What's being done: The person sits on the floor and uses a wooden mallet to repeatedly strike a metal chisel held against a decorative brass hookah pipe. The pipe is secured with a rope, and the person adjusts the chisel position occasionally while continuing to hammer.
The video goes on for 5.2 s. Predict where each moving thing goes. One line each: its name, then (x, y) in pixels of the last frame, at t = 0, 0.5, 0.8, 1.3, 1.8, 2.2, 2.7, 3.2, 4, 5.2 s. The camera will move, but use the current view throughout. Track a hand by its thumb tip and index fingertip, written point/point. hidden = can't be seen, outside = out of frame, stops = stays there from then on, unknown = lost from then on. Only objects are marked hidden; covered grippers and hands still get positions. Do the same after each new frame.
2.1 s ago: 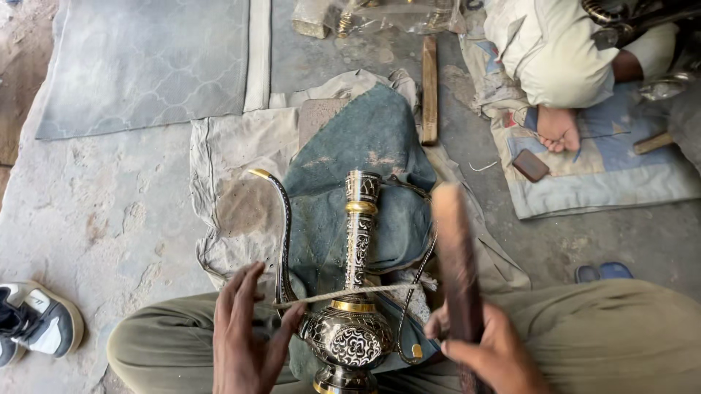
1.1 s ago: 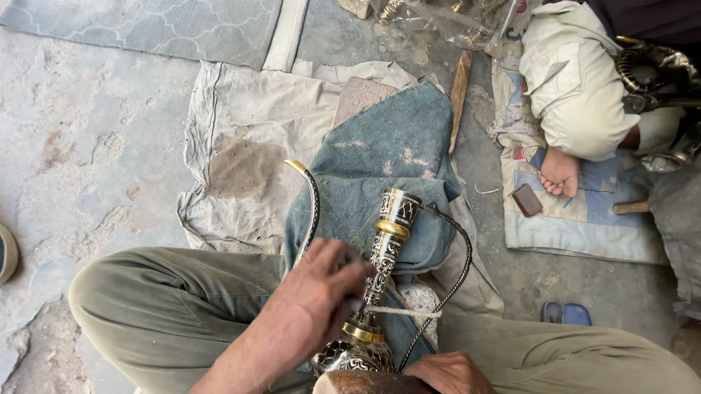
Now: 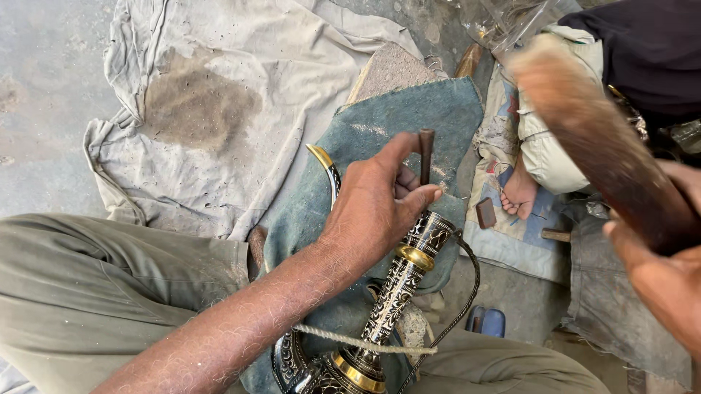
wooden mallet stick: (602, 148) (555, 126) (575, 77) (581, 74) (573, 111) (568, 132) (660, 55) (559, 115) (565, 140) (618, 97)
metal chisel: (425, 160) (433, 164) (435, 166) (434, 160) (433, 160) (436, 160) (433, 159) (436, 159) (436, 162) (440, 134)
left hand: (437, 196)/(426, 146) (440, 198)/(433, 153) (442, 199)/(430, 163) (440, 197)/(429, 155) (440, 192)/(426, 156) (441, 195)/(431, 155) (442, 192)/(430, 153) (443, 193)/(431, 151) (443, 195)/(426, 165) (452, 174)/(444, 128)
right hand: (620, 223)/(633, 203) (635, 173)/(610, 129) (656, 165)/(609, 132) (651, 162)/(596, 119) (653, 167)/(600, 126) (653, 168)/(600, 128) (658, 162)/(610, 119) (653, 166)/(600, 124) (641, 184)/(599, 135) (606, 197)/(617, 148)

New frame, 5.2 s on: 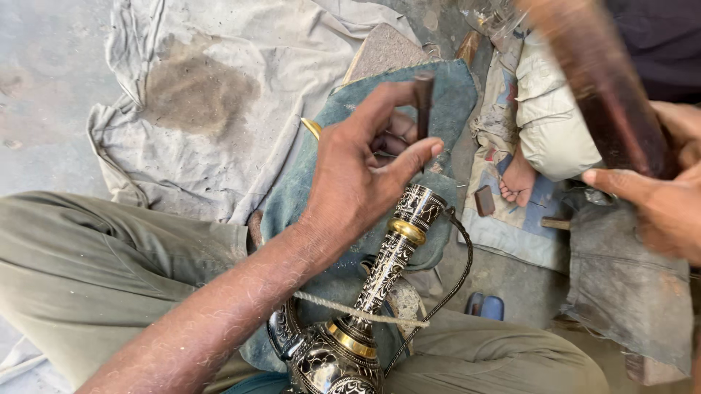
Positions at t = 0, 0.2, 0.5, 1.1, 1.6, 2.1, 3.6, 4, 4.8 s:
wooden mallet stick: (602, 82) (647, 171) (618, 193) (567, 167) (603, 157) (606, 161) (577, 158) (533, 180) (532, 180)
metal chisel: (423, 109) (458, 152) (469, 174) (471, 178) (475, 179) (473, 179) stops
left hand: (434, 149)/(426, 104) (458, 183)/(448, 151) (457, 200)/(466, 164) (460, 202)/(476, 164) (465, 201)/(485, 164) (463, 202)/(484, 163) (454, 199)/(474, 160) (454, 201)/(472, 156) (461, 202)/(478, 159)
right hand: (590, 180)/(602, 132) (589, 210)/(609, 165) (532, 260)/(568, 224) (540, 239)/(550, 198) (540, 223)/(568, 164) (545, 206)/(569, 163) (524, 223)/(527, 203) (539, 227)/(542, 197) (542, 239)/(546, 192)

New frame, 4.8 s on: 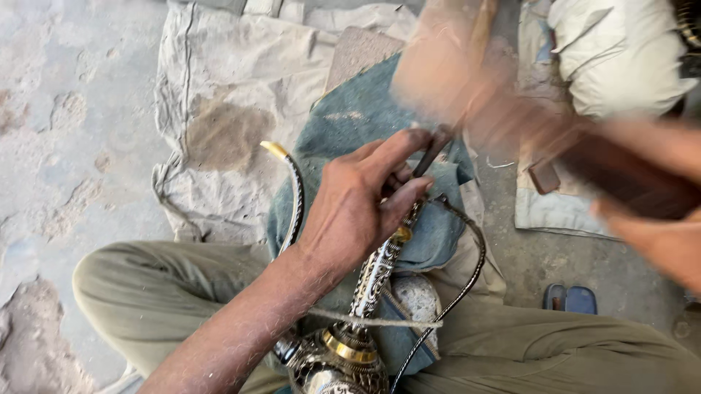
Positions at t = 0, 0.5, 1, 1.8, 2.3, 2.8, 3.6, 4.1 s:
wooden mallet stick: (548, 137) (553, 160) (665, 233) (551, 139) (565, 124) (609, 97) (603, 131) hidden
metal chisel: (430, 153) (431, 174) (418, 154) stops
left hand: (430, 183)/(433, 132) (435, 199)/(443, 154) (418, 191)/(414, 140) (419, 189)/(418, 138) (424, 186)/(417, 139) (425, 189)/(416, 143) (424, 189)/(419, 137) (425, 191)/(415, 144)
right hand: (580, 206)/(569, 148) (561, 231)/(583, 165) (615, 201)/(636, 167) (585, 179)/(546, 130) (596, 176)/(574, 140) (664, 174)/(657, 151) (655, 158)/(658, 145) (675, 171)/(687, 166)

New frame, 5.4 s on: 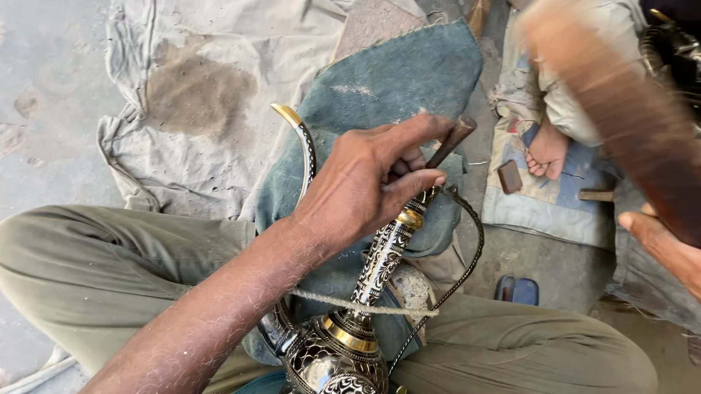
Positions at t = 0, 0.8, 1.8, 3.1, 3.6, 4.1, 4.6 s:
wooden mallet stick: (624, 115) (637, 108) (683, 75) (687, 189) (671, 282) (674, 260) (655, 222)
metal chisel: (448, 146) (439, 129) (453, 137) (488, 147) (492, 150) (495, 153) (497, 155)
left hand: (441, 181)/(452, 124) (440, 169)/(432, 121) (446, 173)/(454, 116) (465, 177)/(499, 123) (466, 180)/(511, 124) (471, 180)/(516, 123) (478, 181)/(537, 111)
right hand: (608, 220)/(620, 205) (628, 212)/(640, 200) (643, 195)/(656, 185) (593, 260)/(632, 234) (600, 269)/(616, 267) (600, 260)/(628, 272) (609, 269)/(637, 277)

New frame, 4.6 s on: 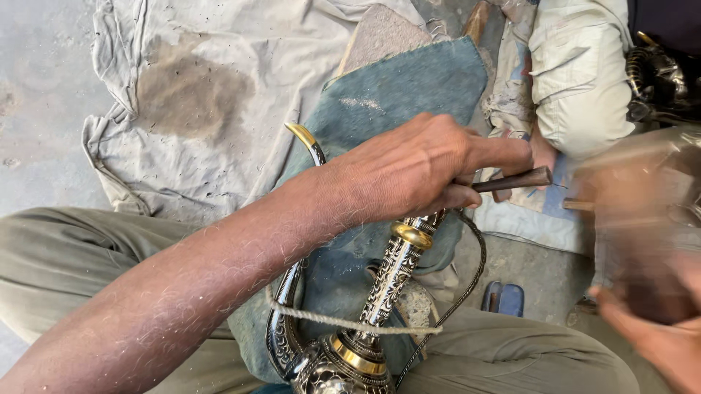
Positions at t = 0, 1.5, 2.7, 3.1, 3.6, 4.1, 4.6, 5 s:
wooden mallet stick: (641, 241) hidden (394, 326) (327, 365) (381, 344) (518, 333) (520, 262) (492, 215)
metal chisel: (508, 183) (508, 193) (246, 265) (198, 257) (239, 214) (364, 189) (419, 188) (429, 189)
engraved brass vessel (hookah pipe): (372, 317) (372, 317) (360, 316) (325, 315) (339, 319) stops
left hand: (487, 207)/(551, 144) (482, 210)/(540, 167) (263, 259)/(255, 232) (219, 243)/(214, 231) (241, 232)/(244, 208) (379, 221)/(377, 195) (415, 218)/(418, 188) (419, 218)/(439, 177)
right hand: (597, 284)/(622, 292) (634, 299)/(654, 293) (372, 340)/(406, 320) (351, 341)/(380, 323) (366, 340)/(392, 324) (479, 319)/(502, 299) (469, 279)/(490, 262) (446, 288)/(452, 280)

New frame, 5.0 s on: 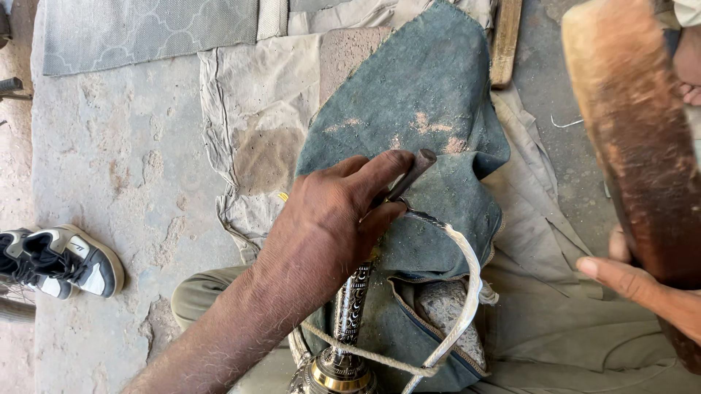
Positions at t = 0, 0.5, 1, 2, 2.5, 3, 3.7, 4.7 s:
wooden mallet stick: (641, 159) (674, 262) (567, 183) (674, 130) outside (627, 2) outside outside
metal chisel: (407, 178) (409, 178) (414, 178) (257, 240) (344, 154) (353, 149) (351, 145) (346, 142)
left hand: (406, 214)/(415, 161) (404, 213)/(415, 162) (406, 210)/(423, 163) (277, 260)/(270, 237) (365, 188)/(352, 145) (371, 187)/(347, 138) (369, 184)/(347, 133) (367, 178)/(343, 128)
right hand: (585, 277)/(598, 264) (609, 219)/(656, 258) (582, 263)/(600, 224) (608, 192)/(631, 163) outside outside outside outside

